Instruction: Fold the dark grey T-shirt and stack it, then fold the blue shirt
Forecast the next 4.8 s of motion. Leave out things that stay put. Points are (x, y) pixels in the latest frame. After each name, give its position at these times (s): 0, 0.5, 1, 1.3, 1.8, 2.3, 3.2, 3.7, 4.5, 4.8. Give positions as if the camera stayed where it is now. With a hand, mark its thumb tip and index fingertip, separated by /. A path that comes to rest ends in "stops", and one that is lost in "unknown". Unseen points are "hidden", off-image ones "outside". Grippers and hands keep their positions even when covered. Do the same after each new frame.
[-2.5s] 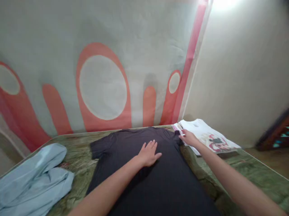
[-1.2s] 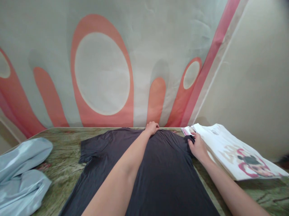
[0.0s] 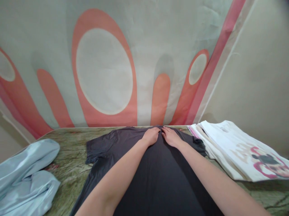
dark grey T-shirt: (151, 168) (151, 168) (149, 169) (148, 171) (149, 172) (148, 171) (149, 172) (149, 172) (150, 172) (148, 177)
left hand: (159, 133)/(162, 131) (158, 133)/(155, 127) (139, 129)/(138, 128) (133, 128)/(130, 126) (129, 126)/(129, 126) (131, 127)/(129, 127) (130, 126)/(130, 127) (138, 131)/(138, 131) (160, 137)/(157, 130) (161, 137)/(158, 129)

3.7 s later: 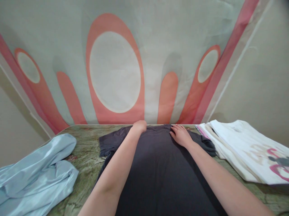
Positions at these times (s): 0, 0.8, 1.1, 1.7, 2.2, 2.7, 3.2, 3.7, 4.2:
dark grey T-shirt: (156, 168) (157, 167) (156, 172) (159, 193) (162, 209) outside outside outside outside
left hand: (145, 129)/(145, 128) (168, 135)/(164, 128) (168, 134)/(165, 127) (132, 165)/(132, 150) (130, 180)/(131, 160) (121, 187)/(121, 164) (129, 203)/(131, 174) outside outside
right hand: (171, 132)/(171, 128) (173, 142)/(172, 134) (187, 149)/(186, 139) (200, 187)/(195, 164) outside/(216, 188) outside/(189, 182) outside/(198, 196) unknown

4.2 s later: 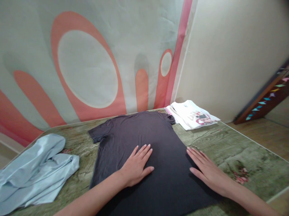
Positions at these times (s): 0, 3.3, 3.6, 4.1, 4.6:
dark grey T-shirt: (144, 155) (134, 151) (134, 147) (133, 142) (133, 141)
left hand: (153, 169)/(154, 151) (142, 118)/(141, 115) (146, 125)/(146, 122) (143, 127)/(146, 125) (143, 127)/(145, 126)

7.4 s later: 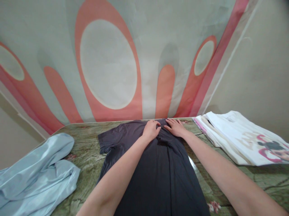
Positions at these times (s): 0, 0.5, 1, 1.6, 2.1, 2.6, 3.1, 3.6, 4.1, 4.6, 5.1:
dark grey T-shirt: (148, 163) (148, 165) (148, 167) (147, 168) (148, 167) (148, 167) (147, 168) (148, 165) (151, 164) (151, 167) (150, 184)
left hand: (161, 128)/(161, 126) (165, 143)/(171, 142) (166, 144)/(168, 143) (164, 142)/(166, 141) (178, 164)/(174, 160) (179, 164)/(180, 153) (183, 175)/(179, 148) (180, 158)/(173, 142) (175, 145)/(171, 132) (186, 196)/(185, 169) (176, 191)/(173, 180)
right hand: (165, 126)/(165, 121) (168, 132)/(167, 127) (169, 160)/(175, 164) (169, 165)/(170, 166) (183, 143)/(178, 138) (181, 145)/(176, 138) (178, 152)/(174, 141) (173, 134)/(174, 127) (167, 126)/(169, 121) (177, 145)/(174, 135) (194, 185)/(186, 167)

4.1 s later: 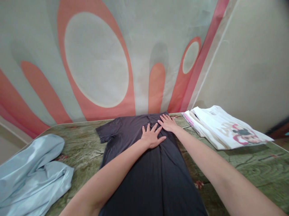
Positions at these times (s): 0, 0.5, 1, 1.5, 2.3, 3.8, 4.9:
dark grey T-shirt: (145, 157) (145, 159) (144, 173) (144, 176) (142, 182) (142, 182) (142, 176)
left hand: (166, 137)/(162, 127) (175, 179)/(174, 157) (166, 176)/(165, 167) (176, 211)/(170, 172) outside outside outside
right hand: (159, 121)/(161, 117) (168, 137)/(165, 130) (183, 169)/(176, 156) (201, 186)/(192, 178) outside outside (181, 160)/(173, 152)

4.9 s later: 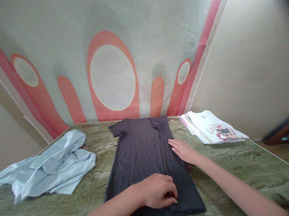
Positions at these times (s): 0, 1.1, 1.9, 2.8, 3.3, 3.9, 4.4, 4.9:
dark grey T-shirt: (146, 157) (146, 156) (145, 154) (146, 153) (148, 155) (147, 157) (148, 156) (153, 152)
left hand: (176, 206)/(178, 202) (176, 176)/(173, 157) (183, 184)/(178, 165) (173, 149)/(168, 140) (173, 150)/(169, 141) (127, 139)/(126, 132) (116, 132)/(111, 129) (120, 128)/(118, 128)
right hand: (175, 148)/(169, 143) (165, 134)/(165, 128) (162, 147)/(162, 137) (168, 130)/(168, 125) (162, 128)/(163, 124) (160, 131)/(163, 126) (165, 154)/(164, 142) (170, 149)/(167, 139)

